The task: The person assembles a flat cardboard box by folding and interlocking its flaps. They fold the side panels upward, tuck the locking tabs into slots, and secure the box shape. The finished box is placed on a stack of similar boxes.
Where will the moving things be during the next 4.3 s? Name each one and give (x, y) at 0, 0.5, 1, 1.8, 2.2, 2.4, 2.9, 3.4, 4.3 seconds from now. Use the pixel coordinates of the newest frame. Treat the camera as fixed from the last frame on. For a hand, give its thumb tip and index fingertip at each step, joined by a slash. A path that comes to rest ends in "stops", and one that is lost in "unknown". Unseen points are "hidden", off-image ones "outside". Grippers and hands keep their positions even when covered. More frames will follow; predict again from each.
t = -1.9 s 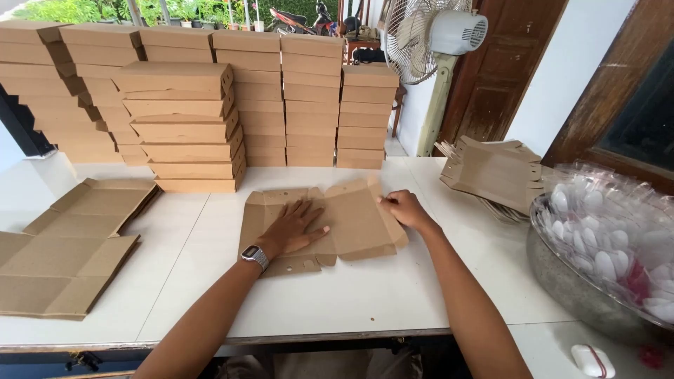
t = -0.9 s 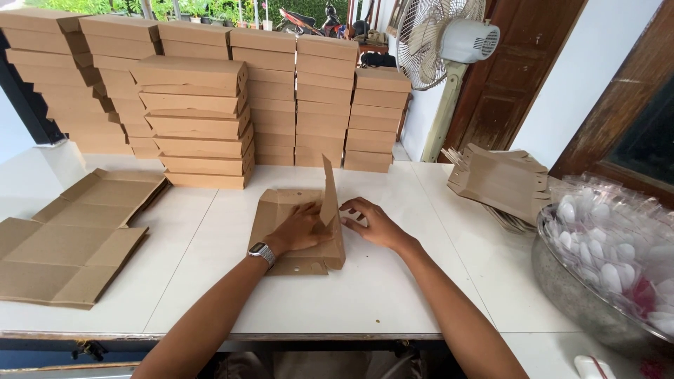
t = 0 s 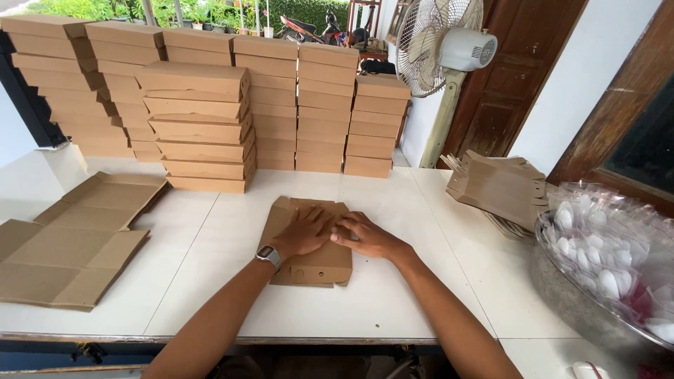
left hand: (334, 232)/(334, 217) (332, 229)/(330, 215) (333, 229)/(332, 217) (307, 215)/(299, 204) (305, 207)/(288, 215) (307, 185)/(312, 198) (347, 254)/(350, 228) (332, 244)/(337, 227) (333, 242)/(337, 226)
right hand: (328, 238)/(336, 225) (319, 256)/(334, 222) (336, 252)/(338, 217) (362, 217)/(359, 213) (343, 223)/(351, 233) (343, 218)/(342, 230) (387, 182)/(374, 188) (376, 252)/(364, 237) (380, 254)/(384, 243)

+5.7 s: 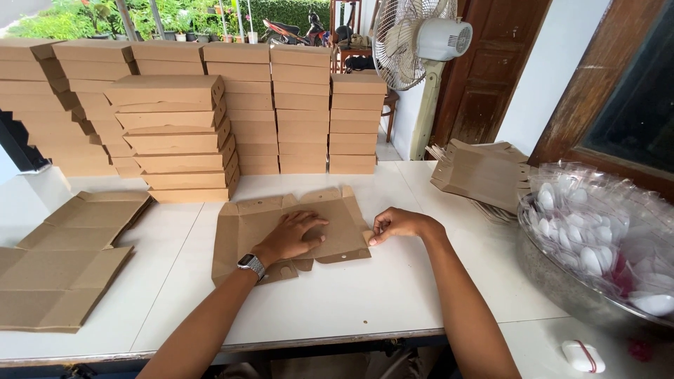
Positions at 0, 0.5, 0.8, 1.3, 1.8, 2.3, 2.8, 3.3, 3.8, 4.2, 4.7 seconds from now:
left hand: (321, 241)/(326, 222) (322, 240)/(327, 222) (323, 239)/(328, 222) (326, 238)/(331, 221) (328, 239)/(332, 228) (334, 245)/(328, 233) (336, 241)/(331, 236) (336, 243)/(339, 234) (335, 244)/(340, 242) stops
right hand: (371, 247)/(377, 240) (369, 247)/(377, 236) (371, 247)/(377, 237) (379, 244)/(380, 235) (383, 244)/(386, 235) (355, 278)/(352, 245) (363, 238)/(361, 226) (362, 243)/(358, 242) (374, 235)/(366, 236) (376, 236)/(365, 243) (368, 242)/(362, 247)

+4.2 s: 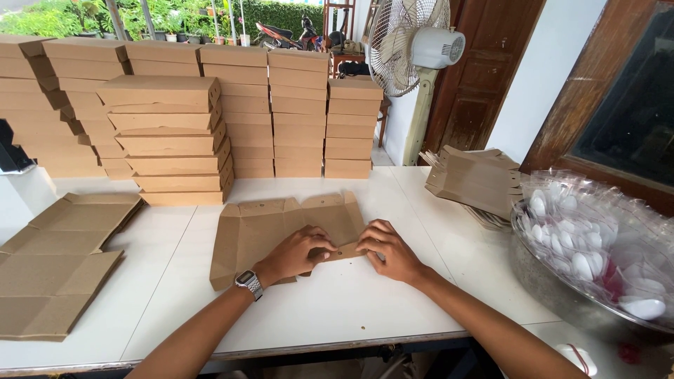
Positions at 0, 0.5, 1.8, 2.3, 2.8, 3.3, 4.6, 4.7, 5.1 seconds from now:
left hand: (327, 255)/(333, 251) (329, 259)/(336, 252) (324, 286)/(332, 242) (322, 259)/(322, 237) (319, 264)/(318, 255) (311, 263)/(316, 253) (320, 261)/(314, 255) stops

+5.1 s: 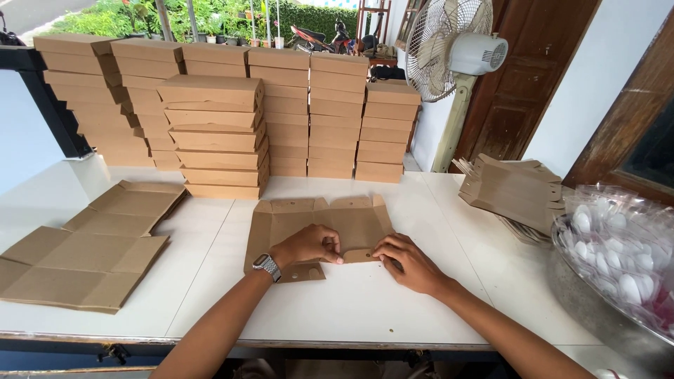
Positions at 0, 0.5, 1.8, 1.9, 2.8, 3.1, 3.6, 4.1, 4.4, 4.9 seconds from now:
flat brown cardboard box blank: (321, 236) (341, 225) (349, 223) stops
left hand: (341, 265)/(337, 255) (348, 274)/(348, 237) (333, 246)/(328, 241) (332, 246)/(328, 239) (333, 248)/(328, 235) (335, 246)/(330, 237) (334, 249)/(329, 239) (333, 250)/(330, 235) (322, 242)/(322, 231) (309, 248)/(313, 236)

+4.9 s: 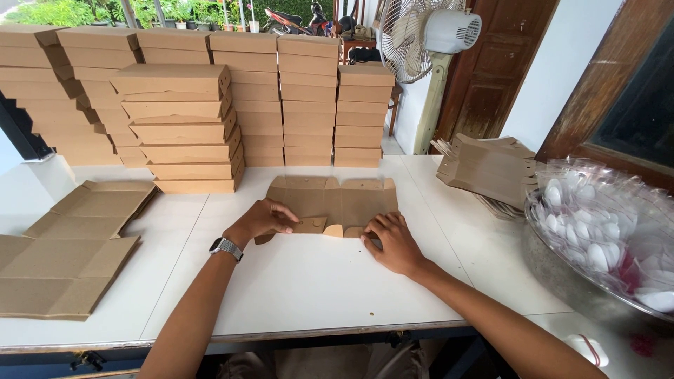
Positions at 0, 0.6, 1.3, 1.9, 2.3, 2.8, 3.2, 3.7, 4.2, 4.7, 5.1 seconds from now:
flat brown cardboard box blank: (331, 208) (331, 206) (331, 207) (319, 223) (325, 233) (320, 237) (321, 238) (320, 237) (320, 238) (320, 241) (321, 244)
left hand: (293, 236)/(296, 223) (266, 229)/(275, 211) (272, 236)/(274, 217) (264, 209)/(262, 212) (275, 215)/(265, 199) (275, 220)/(272, 205) (274, 219)/(268, 200) (273, 220)/(267, 199) (274, 220)/(268, 200) (275, 221)/(270, 202) (277, 221)/(273, 204)
right hand: (364, 238)/(367, 234) (364, 237)/(367, 234) (365, 236)/(368, 233) (358, 244)/(364, 248) (394, 208)/(394, 190) (387, 219)/(385, 202) (388, 221)/(386, 197) (378, 223)/(385, 228) (391, 219)/(383, 219) (401, 206)/(390, 194) (372, 228)/(371, 210)

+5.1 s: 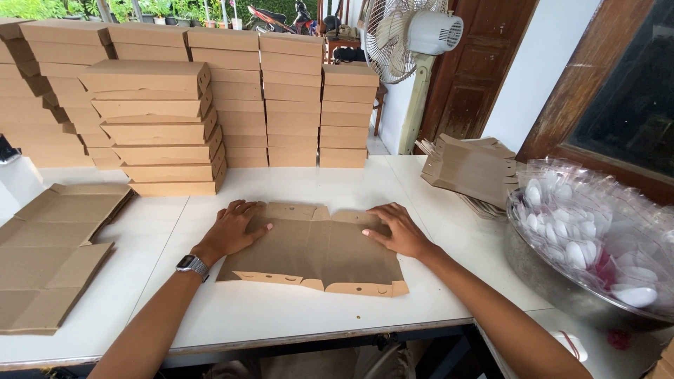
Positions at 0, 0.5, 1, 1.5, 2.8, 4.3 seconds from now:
right hand: (367, 232)/(366, 213) (361, 240)/(360, 234) (351, 246)/(349, 235) (348, 245)/(345, 237) (349, 251)/(340, 237) (340, 228)/(337, 224)

